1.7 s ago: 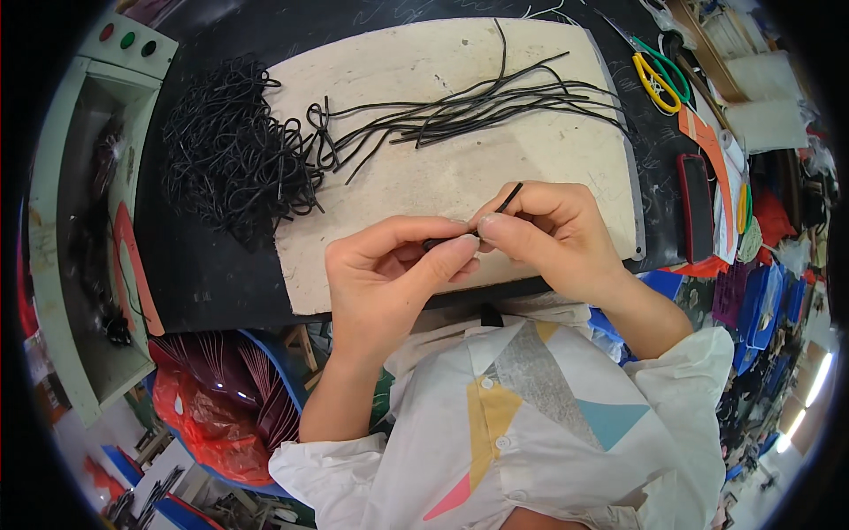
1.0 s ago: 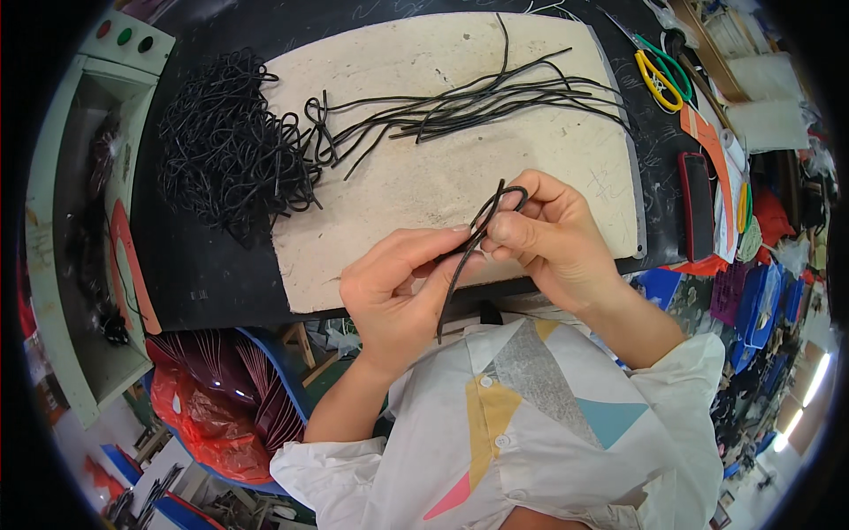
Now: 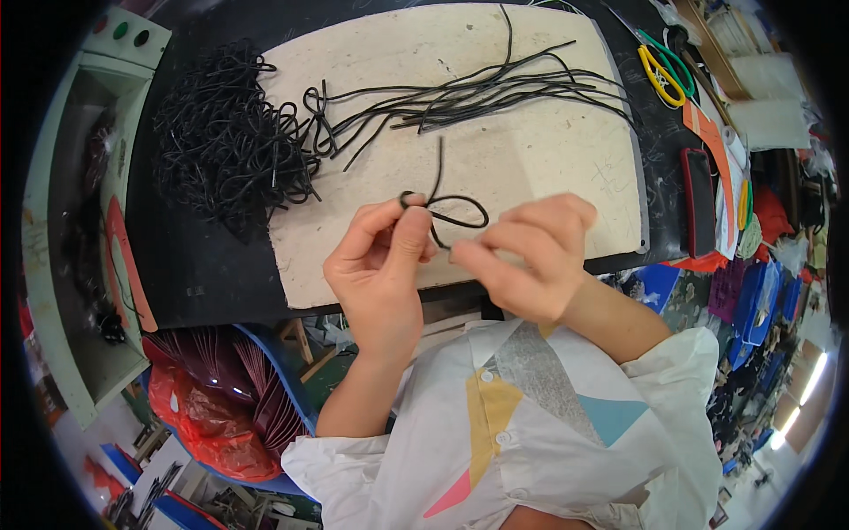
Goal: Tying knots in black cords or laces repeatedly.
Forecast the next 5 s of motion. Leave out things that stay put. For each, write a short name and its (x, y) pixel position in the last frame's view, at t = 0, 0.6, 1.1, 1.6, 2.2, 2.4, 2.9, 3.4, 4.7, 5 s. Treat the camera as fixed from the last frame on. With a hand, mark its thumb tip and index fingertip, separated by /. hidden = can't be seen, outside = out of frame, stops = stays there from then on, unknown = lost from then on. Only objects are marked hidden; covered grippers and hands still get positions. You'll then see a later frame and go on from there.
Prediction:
black cord: (431, 208) (471, 257) (469, 251) (476, 248) (473, 258) (474, 254) (475, 253) (470, 255) (477, 252) (470, 248)
left hand: (412, 217)/(413, 200) (454, 265)/(455, 247) (461, 276)/(448, 257) (445, 262)/(447, 246) (447, 249)/(457, 232) (452, 248)/(455, 231) (453, 253)/(454, 237) (449, 259)/(455, 243) (457, 268)/(446, 224) (441, 254)/(444, 227)
right hand: (483, 263)/(477, 253) (484, 259)/(476, 249) (494, 252)/(481, 240) (505, 241)/(496, 224) (498, 244)/(489, 224) (497, 242)/(489, 228) (499, 242)/(493, 231) (487, 264)/(489, 247) (491, 248)/(484, 246) (505, 213)/(491, 234)

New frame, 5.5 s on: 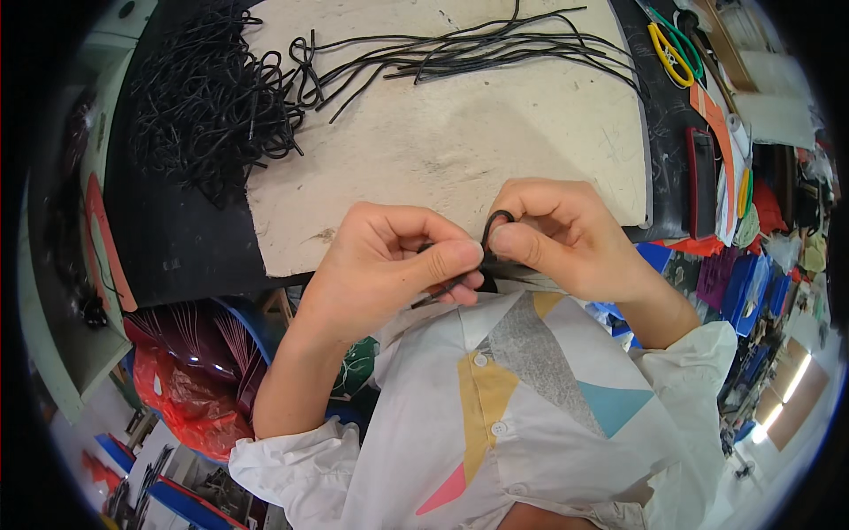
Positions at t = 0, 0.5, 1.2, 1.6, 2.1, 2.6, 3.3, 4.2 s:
black cord: (484, 250) (406, 164) (302, 65) stops
black cord: hidden hidden (503, 102) (474, 128) (466, 157) (491, 169) (470, 216) (483, 213)
left hand: (471, 249)/(471, 254) (223, 103)/(214, 89) (458, 124)/(444, 101) (459, 134)/(446, 108) (447, 167)/(440, 149) (476, 192)/(471, 167) (464, 221)/(465, 206) (467, 224)/(461, 197)
right hand: (495, 239)/(499, 249) (506, 32)/(492, 16) (549, 109)/(545, 86) (502, 146)/(493, 123) (519, 196)/(529, 184) (517, 174)/(527, 155) (509, 114)/(493, 96) (497, 204)/(480, 198)

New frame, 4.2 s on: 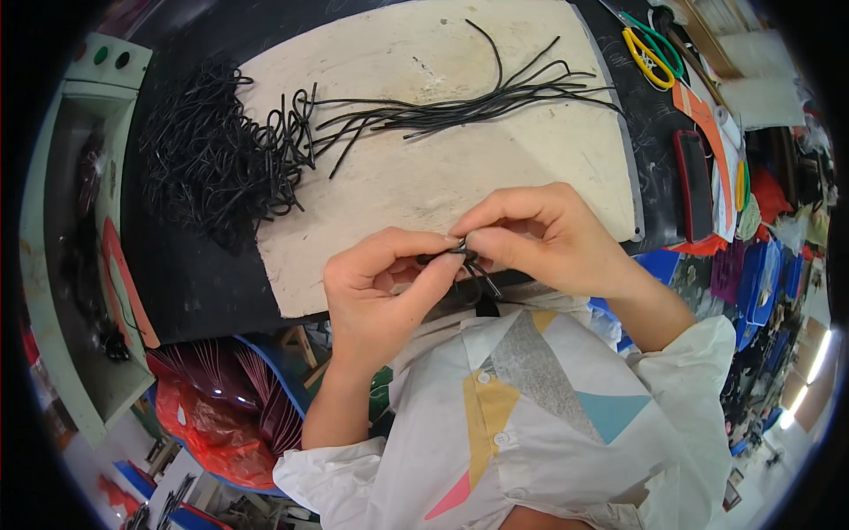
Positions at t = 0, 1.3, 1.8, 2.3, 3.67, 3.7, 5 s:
black cord: (466, 253) (469, 249) (471, 242) (465, 238) (478, 265) (483, 273) (468, 233)
left hand: (453, 264)/(446, 239) (442, 249)/(453, 237) (451, 247)/(453, 231) (443, 242)/(449, 227) (465, 263)/(468, 260) (472, 274)/(473, 271) (430, 255)/(437, 232)
right hand: (476, 245)/(462, 239) (489, 239)/(476, 218) (497, 222)/(494, 219) (485, 243)/(479, 231) (488, 250)/(489, 240) (488, 256)/(491, 243) (503, 198)/(488, 209)

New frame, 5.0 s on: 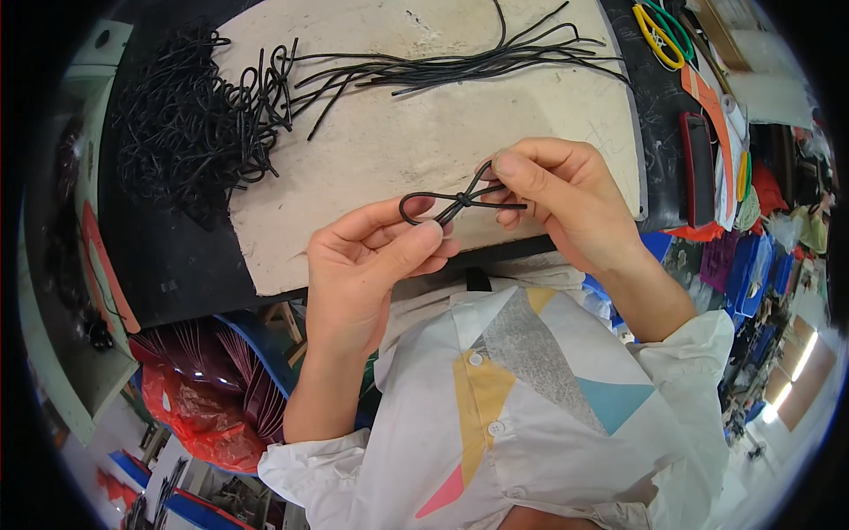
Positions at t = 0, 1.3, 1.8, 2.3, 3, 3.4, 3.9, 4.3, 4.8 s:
black cord: (463, 200) (289, 90) stops
black cord: hidden (457, 81) (456, 144) (472, 174) (464, 184) (445, 216) (421, 158) (465, 214) (467, 234)
left hand: (419, 224)/(427, 199) (385, 132)/(389, 100) (415, 147)/(411, 127) (452, 191)/(450, 157) (444, 204)/(437, 186) (481, 248)/(476, 239) (397, 166)/(401, 153) (463, 227)/(465, 205) (450, 242)/(444, 223)
right hand: (505, 161)/(486, 174) (536, 81)/(531, 72) (483, 158)/(468, 133) (495, 188)/(483, 175) (489, 186)/(496, 178) (470, 215)/(447, 131) (477, 229)/(457, 212) (480, 199)/(468, 187) (494, 231)/(473, 221)

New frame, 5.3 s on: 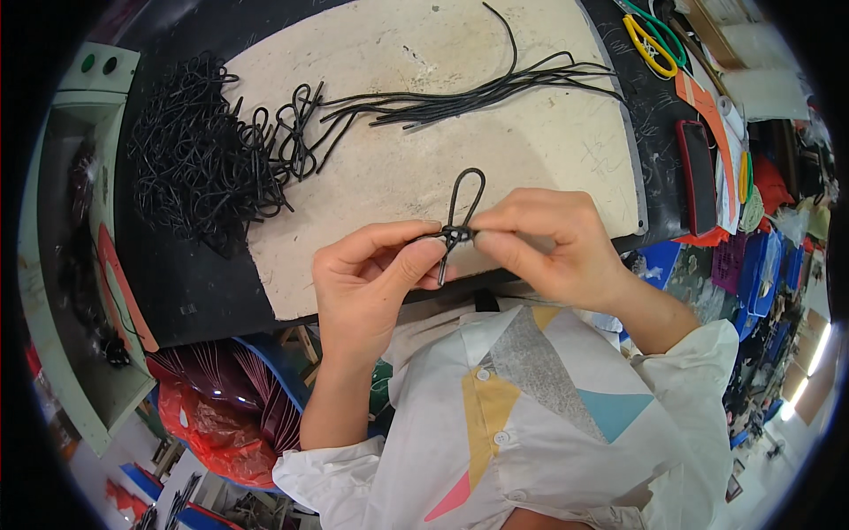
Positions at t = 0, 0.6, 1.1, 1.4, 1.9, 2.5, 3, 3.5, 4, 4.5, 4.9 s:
black cord: (456, 233) (464, 253) (460, 249) (452, 241) (445, 239) (444, 238) (475, 272) (468, 272) (459, 263) (463, 250) (453, 240)
left hand: (427, 247)/(430, 227) (439, 251)/(445, 240) (443, 251)/(441, 239) (435, 244)/(440, 231) (424, 243)/(426, 236) (401, 219)/(410, 220) (468, 272)/(468, 266) (453, 282)/(449, 245) (448, 271)/(445, 240) (445, 261)/(442, 229) (431, 252)/(419, 215)
right hand: (491, 238)/(481, 223) (489, 237)/(462, 194) (479, 237)/(480, 217) (481, 240)/(476, 229) (480, 244)/(477, 226) (500, 247)/(505, 230) (486, 251)/(489, 247) (488, 265)/(481, 254) (482, 266)/(472, 250) (479, 244)/(465, 241) (495, 208)/(480, 222)

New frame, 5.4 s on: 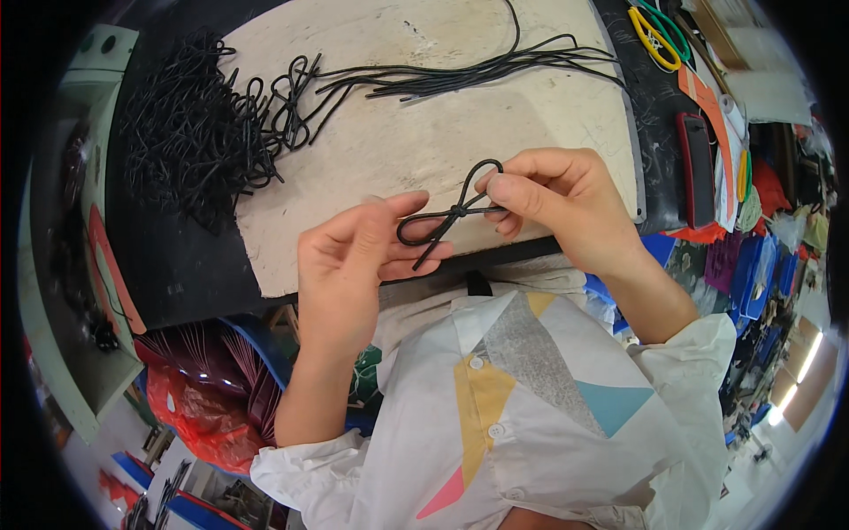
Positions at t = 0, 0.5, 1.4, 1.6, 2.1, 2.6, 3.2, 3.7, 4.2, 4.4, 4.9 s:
black cord: (458, 211) (456, 234) (299, 94) stops
black cord: hidden hidden (449, 121) (431, 110) (471, 170) (458, 160) (459, 216) (422, 169) (469, 206) (465, 225) (458, 211)
left hand: (411, 219)/(419, 202) (446, 246)/(447, 232) (396, 139)/(394, 109) (407, 142)/(405, 125) (451, 188)/(450, 154) (430, 187)/(425, 165) (481, 234)/(481, 220) (407, 186)/(409, 169) (463, 224)/(460, 206) (451, 235)/(446, 212) (425, 215)/(426, 198)
right hand: (499, 183)/(486, 197) (485, 239)/(486, 237) (507, 124)/(497, 101) (500, 138)/(491, 108) (490, 165)/(491, 172) (512, 208)/(516, 197) (471, 227)/(468, 142) (492, 206)/(484, 196) (487, 198)/(478, 194) (482, 218)/(465, 209) (503, 233)/(497, 222)

